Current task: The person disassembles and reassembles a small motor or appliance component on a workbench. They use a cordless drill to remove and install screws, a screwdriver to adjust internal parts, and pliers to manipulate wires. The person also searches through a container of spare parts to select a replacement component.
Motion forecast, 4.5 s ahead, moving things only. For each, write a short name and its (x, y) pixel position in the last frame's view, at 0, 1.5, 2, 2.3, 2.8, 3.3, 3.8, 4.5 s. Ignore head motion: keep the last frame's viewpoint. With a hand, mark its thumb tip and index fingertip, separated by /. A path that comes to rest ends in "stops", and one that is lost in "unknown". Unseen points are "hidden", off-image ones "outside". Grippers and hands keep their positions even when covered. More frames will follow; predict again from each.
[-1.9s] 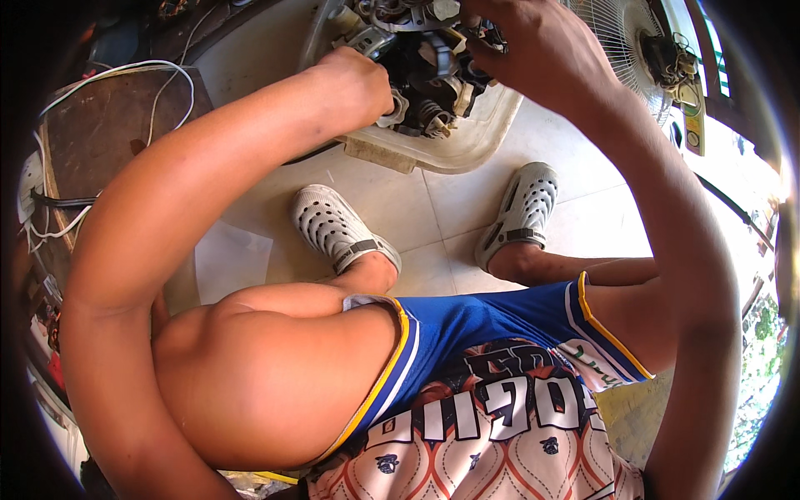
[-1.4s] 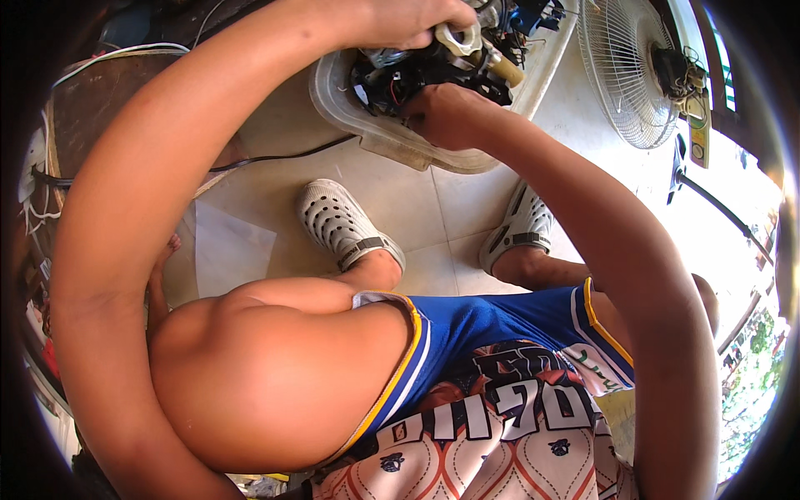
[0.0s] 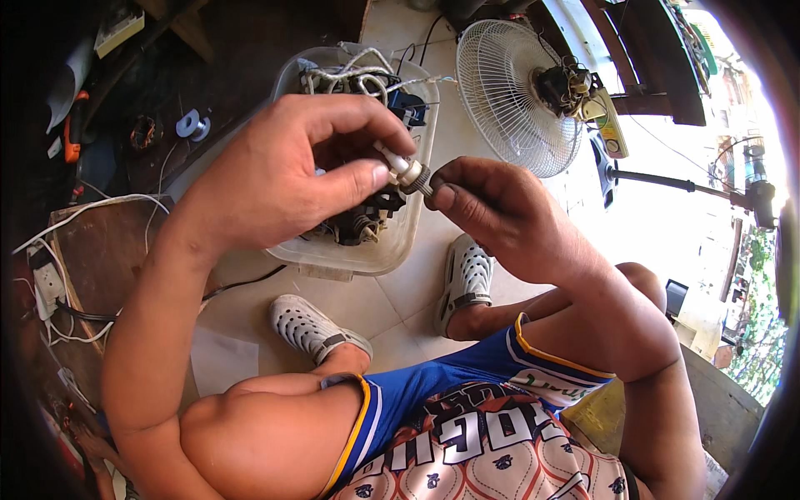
clear plastic tub of spare parts: (354, 162) (354, 162) (354, 162) (354, 162) (354, 162) (346, 163) (334, 167) (261, 37)
small gear with white shaft: (409, 174) (424, 187) (420, 193) (419, 191) (416, 179) (392, 138) (206, 35) (204, 73)
left hand: (384, 168)/(404, 151) (408, 165)/(396, 170) (413, 166)/(387, 181) (411, 163)/(384, 181) (407, 156)/(385, 174) (352, 144)/(360, 117) (170, 53)/(180, 47) (171, 83)/(177, 79)
right hand: (432, 196)/(437, 205) (454, 206)/(438, 174) (447, 208)/(430, 181) (442, 207)/(427, 181) (445, 181)/(431, 171) (385, 212)/(403, 175) (413, 224)/(405, 165) (324, 2)/outside

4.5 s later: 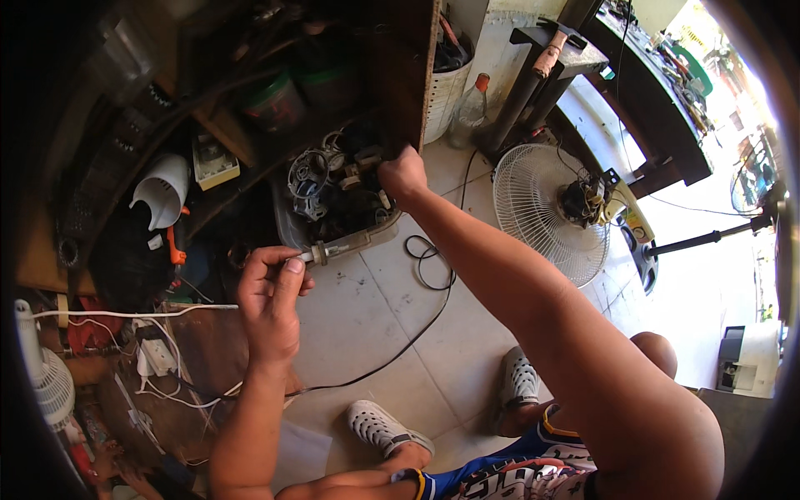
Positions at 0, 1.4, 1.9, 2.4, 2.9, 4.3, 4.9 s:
small gear with white shaft: (316, 255) hidden hidden (769, 209) (751, 121) (703, 73) (699, 74)

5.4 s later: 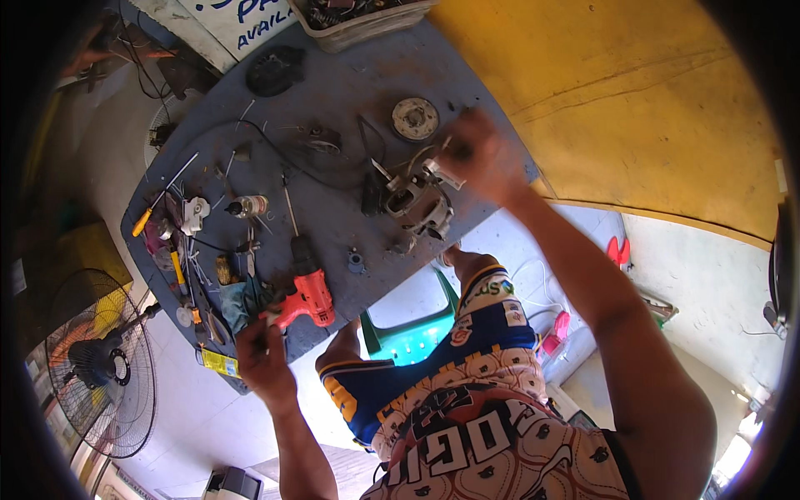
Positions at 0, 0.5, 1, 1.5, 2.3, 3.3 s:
small gear with white shaft: (271, 317) (415, 263) (423, 233) (427, 230) stops
left hand: (274, 324)/(263, 318) (405, 269)/(403, 266) (419, 240)/(417, 238) (424, 237)/(421, 235) stops
right hand: (439, 161)/(442, 142) (432, 75)/(437, 62) (475, 156)/(482, 137) (462, 180)/(471, 155) (450, 168)/(458, 138) (455, 162)/(458, 135)

